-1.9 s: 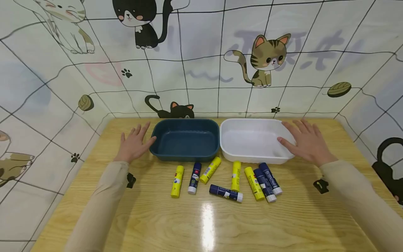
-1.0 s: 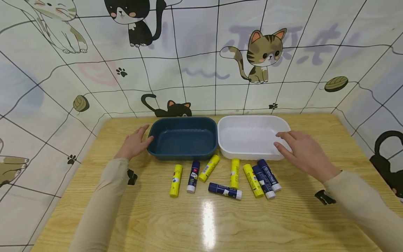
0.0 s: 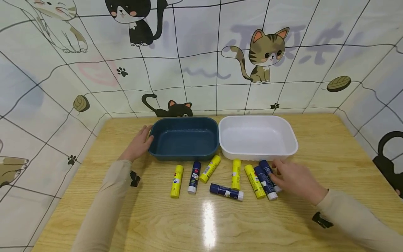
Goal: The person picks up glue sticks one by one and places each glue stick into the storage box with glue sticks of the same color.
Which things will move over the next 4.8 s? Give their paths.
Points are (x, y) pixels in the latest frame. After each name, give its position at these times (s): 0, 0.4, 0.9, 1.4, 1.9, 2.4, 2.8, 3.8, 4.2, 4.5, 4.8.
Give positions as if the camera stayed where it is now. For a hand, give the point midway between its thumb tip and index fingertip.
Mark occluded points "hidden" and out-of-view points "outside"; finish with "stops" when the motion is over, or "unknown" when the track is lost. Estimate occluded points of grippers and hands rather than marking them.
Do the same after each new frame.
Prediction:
dark blue glue stick: (269, 173) (268, 173) (271, 173) (271, 171) (269, 164) (273, 146) (274, 135) (270, 125) (269, 130) (268, 134) (269, 137)
right hand: (274, 174) (271, 175) (273, 173) (273, 173) (271, 167) (276, 149) (277, 140) (270, 127) unknown

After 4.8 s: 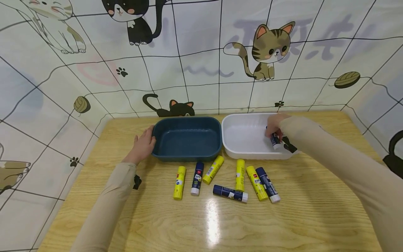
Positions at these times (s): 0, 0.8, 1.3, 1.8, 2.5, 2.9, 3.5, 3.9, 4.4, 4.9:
dark blue glue stick: (268, 185) (268, 185) (268, 185) (268, 185) (268, 185) (268, 185) (266, 183) (268, 183) (272, 177) (275, 166)
right hand: (276, 136) (272, 131) (279, 139) (278, 154) (272, 176) (267, 180) (264, 182) (265, 182) (269, 177) (272, 168)

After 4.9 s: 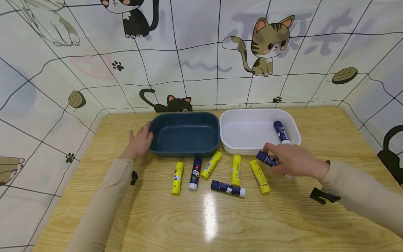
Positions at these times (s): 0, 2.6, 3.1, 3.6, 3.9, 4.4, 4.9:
dark blue glue stick: (273, 162) hidden (272, 135) stops

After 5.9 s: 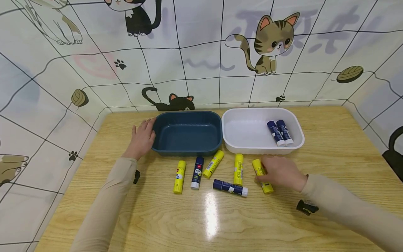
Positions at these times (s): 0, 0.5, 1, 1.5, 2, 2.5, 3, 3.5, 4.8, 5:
yellow glue stick: (263, 176) (261, 176) (259, 173) (253, 172) (245, 170) (232, 157) (221, 144) (213, 137) (205, 133) (205, 137)
right hand: (263, 177) (259, 175) (256, 172) (250, 170) (245, 170) (233, 156) (222, 143) (213, 135) (206, 129) (204, 131)

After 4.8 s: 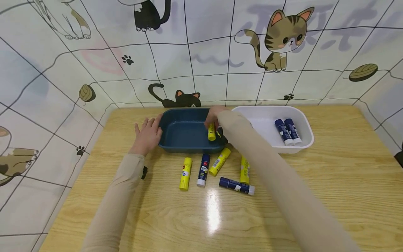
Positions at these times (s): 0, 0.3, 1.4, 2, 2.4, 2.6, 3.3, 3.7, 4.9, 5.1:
dark blue glue stick: (237, 185) (237, 185) (237, 185) (237, 185) (237, 185) (237, 185) (237, 185) (232, 185) (235, 179) (237, 177)
right hand: (212, 126) (211, 129) (213, 132) (216, 141) (221, 154) (223, 163) (233, 184) (236, 186) (234, 182) (237, 180)

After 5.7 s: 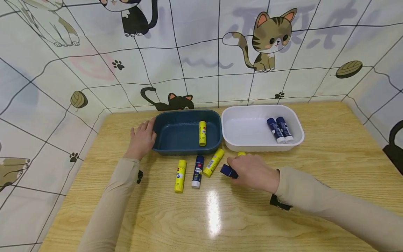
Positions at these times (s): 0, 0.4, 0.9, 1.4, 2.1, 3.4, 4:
dark blue glue stick: (232, 173) (235, 167) (240, 159) (246, 153) (256, 143) (262, 120) (261, 129)
right hand: (235, 176) (238, 171) (244, 164) (251, 157) (261, 147) (266, 123) (264, 128)

